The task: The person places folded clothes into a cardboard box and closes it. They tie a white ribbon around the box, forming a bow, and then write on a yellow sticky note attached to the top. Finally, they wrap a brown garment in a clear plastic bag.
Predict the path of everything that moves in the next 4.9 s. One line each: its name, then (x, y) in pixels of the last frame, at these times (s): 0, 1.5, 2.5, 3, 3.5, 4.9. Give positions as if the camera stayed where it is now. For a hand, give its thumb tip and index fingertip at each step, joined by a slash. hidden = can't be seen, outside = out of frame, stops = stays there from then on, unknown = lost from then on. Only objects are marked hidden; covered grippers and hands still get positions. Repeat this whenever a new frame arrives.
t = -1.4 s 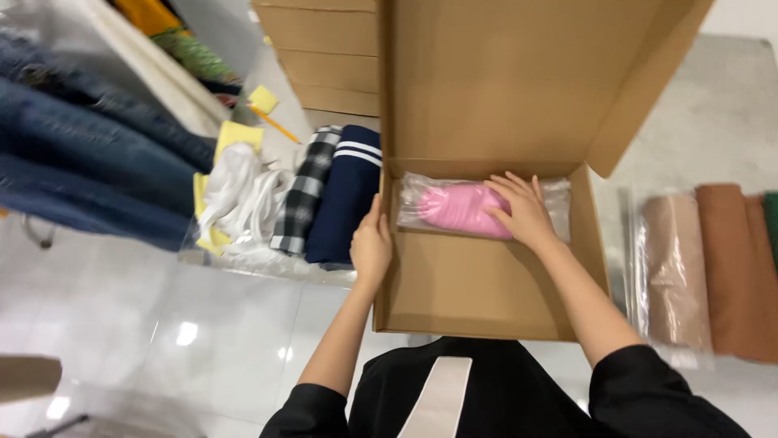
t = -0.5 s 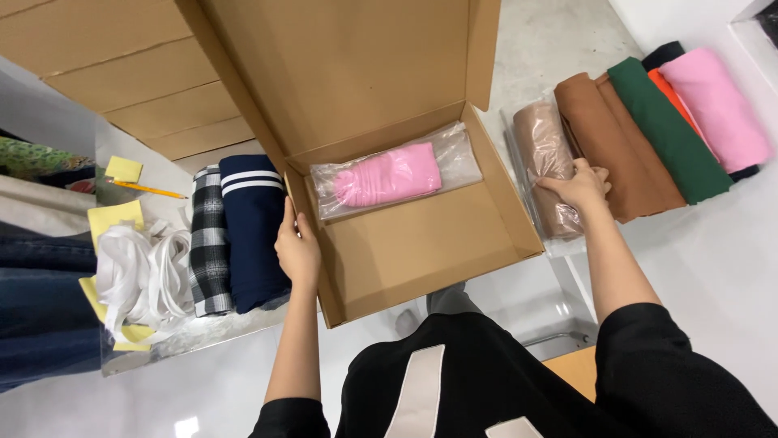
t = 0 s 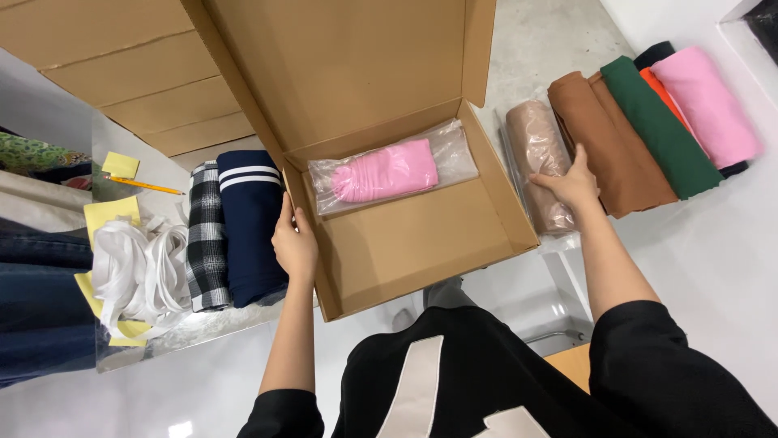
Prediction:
brown cardboard mailer box: (389, 173) (408, 164) (439, 182) (437, 203) (430, 200) (426, 78)
beige rolled garment in clear bag: (541, 168) (416, 227) hidden hidden hidden hidden
left hand: (298, 211)/(285, 195) (303, 209)/(294, 191) (292, 189)/(306, 179) (329, 217)/(310, 195) (331, 227)/(321, 216) (204, 125)/(232, 75)
right hand: (530, 177)/(578, 143) (492, 29)/outside (558, 239)/(555, 219) (581, 247)/(581, 233) (544, 222)/(545, 212) (651, 50)/(592, 21)

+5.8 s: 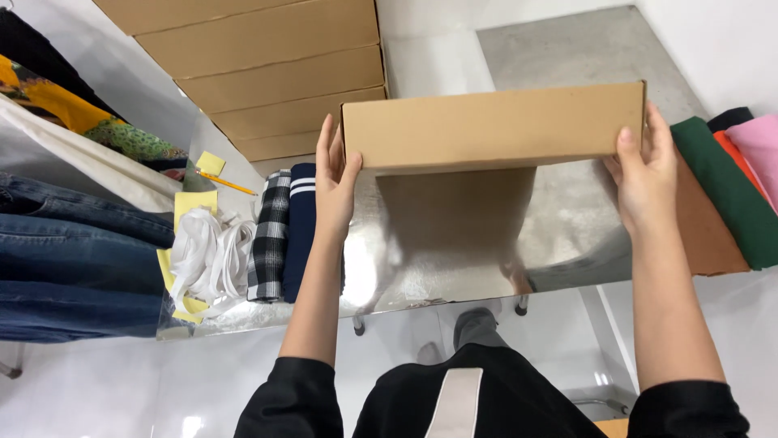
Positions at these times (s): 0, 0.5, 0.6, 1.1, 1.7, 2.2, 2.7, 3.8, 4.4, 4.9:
brown cardboard mailer box: (490, 129) (472, 194) (471, 196) (472, 210) stops
white ribbon: hidden hidden hidden hidden hidden (203, 294) (391, 349) (417, 404) (499, 437) (559, 391)
left hand: (357, 153)/(328, 119) (382, 221)/(376, 210) (397, 220)/(391, 205) (369, 241)/(369, 232) (255, 294)/(246, 289) (187, 306)/(171, 295) (367, 372)/(358, 349) outside (412, 416)/(384, 396) (541, 388)/(549, 382)
right hand: (626, 129)/(647, 103) (588, 204)/(582, 200) (557, 209)/(566, 192) (370, 229)/(368, 206) (356, 253)/(358, 244) (360, 251)/(357, 237) (409, 372)/(397, 343) (556, 355)/(557, 340) (537, 407)/(527, 386) (584, 424)/(573, 391)

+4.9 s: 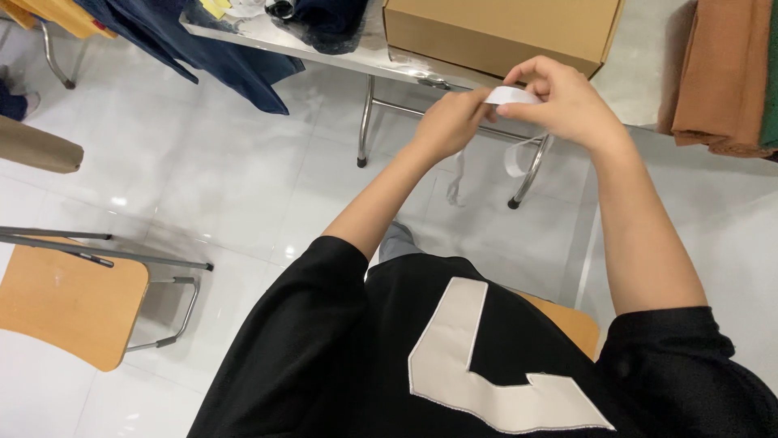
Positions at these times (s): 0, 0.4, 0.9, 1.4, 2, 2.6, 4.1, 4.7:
brown cardboard mailer box: (501, 34) (501, 34) (501, 34) (501, 34) (501, 34) (501, 34) (501, 34) outside
white ribbon: (498, 100) (477, 88) (504, 112) (512, 113) (503, 63) (511, 7) outside outside
left hand: (484, 102)/(495, 115) (428, 96)/(441, 103) (507, 104)/(535, 89) (520, 98)/(508, 118) (453, 61)/(444, 76) outside outside outside
right hand: (503, 112)/(509, 89) (575, 87)/(573, 85) (509, 105)/(515, 107) (514, 114)/(535, 123) (583, 36)/(593, 74) (629, 22)/(634, 38) (615, 11)/(610, 24) (604, 47)/(601, 61)

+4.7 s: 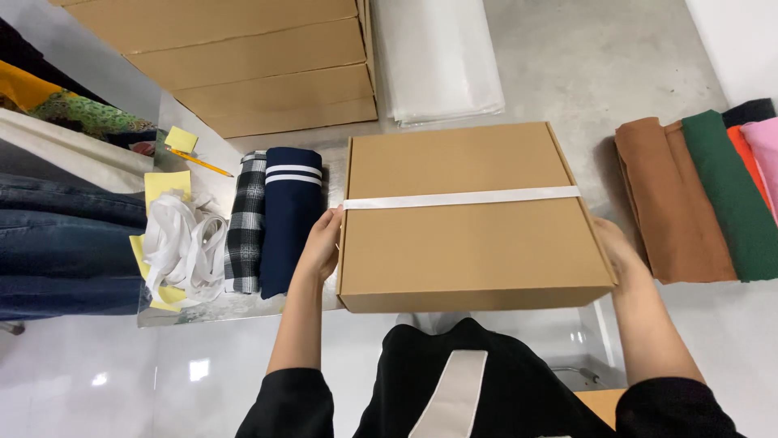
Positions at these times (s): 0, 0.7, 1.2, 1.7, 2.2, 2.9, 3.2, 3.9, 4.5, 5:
brown cardboard mailer box: (464, 213) (488, 127) (480, 100) stops
white ribbon: (462, 197) (587, 217) (599, 199) (392, 203) (418, 202) (458, 197) (453, 203) (443, 219) (458, 218) (465, 191)
left hand: (343, 205)/(351, 213) (339, 169)/(330, 171) (334, 157)/(342, 164) (393, 185)/(403, 179) (409, 191)/(424, 190) (471, 183)/(472, 206) (457, 205)/(465, 209) (456, 227)/(460, 215) (470, 206)/(473, 205) (434, 206)/(440, 202)
right hand: (571, 228)/(569, 229) (591, 160)/(592, 155) (600, 161)/(588, 170) (571, 202)/(560, 205) (496, 216)/(489, 202) (467, 228)/(470, 223) (431, 194)/(434, 185) (435, 224)/(458, 232) (456, 236)/(470, 233) (483, 195)/(491, 195)

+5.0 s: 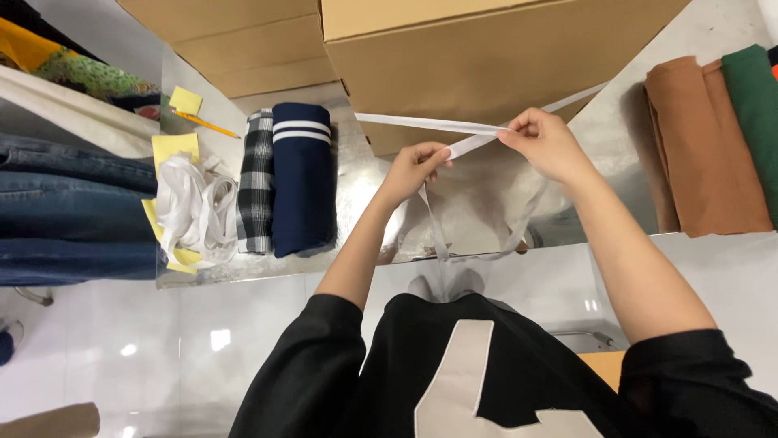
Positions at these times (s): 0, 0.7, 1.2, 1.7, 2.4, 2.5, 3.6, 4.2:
white ribbon: (480, 134) (470, 139) (469, 131) (471, 97) (479, 105) (480, 109) (491, 89) (483, 92)
left hand: (448, 152)/(454, 149) (431, 158)/(438, 158) (434, 158)/(444, 158) outside (486, 10)/(471, 39) (465, 98)/(438, 104) outside outside
right hand: (500, 137)/(508, 136) (499, 140)/(505, 138) (485, 126)/(496, 132) (481, 113)/(500, 130) (490, 114)/(494, 125) (491, 115)/(490, 121) (474, 110)/(464, 121) (469, 114)/(461, 125)

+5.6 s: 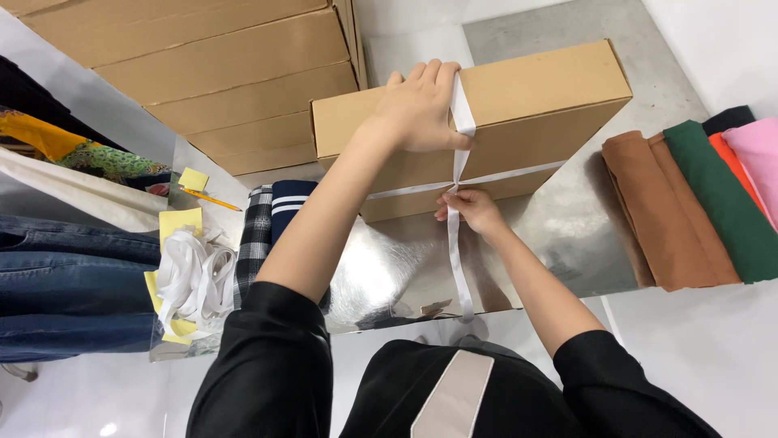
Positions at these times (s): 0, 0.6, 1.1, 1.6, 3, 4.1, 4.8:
brown cardboard mailer box: (468, 131) (509, 130) (486, 198) (473, 238) (465, 208) stops
white ribbon: (456, 185) (471, 189) (398, 235) (459, 189) (473, 200) (468, 196) (463, 189)
left hand: (474, 148)/(456, 79) (486, 119)/(504, 34) (376, 221)/(435, 95) (429, 274)/(462, 199) (461, 234)/(467, 211) (452, 203)/(453, 200) (459, 160)/(456, 163)
right hand: (444, 195)/(438, 203) (470, 232)/(456, 234) (487, 179)/(476, 172) (469, 84)/(458, 93) (502, 308)/(480, 291) (454, 92)/(449, 78) (464, 138)/(456, 133)

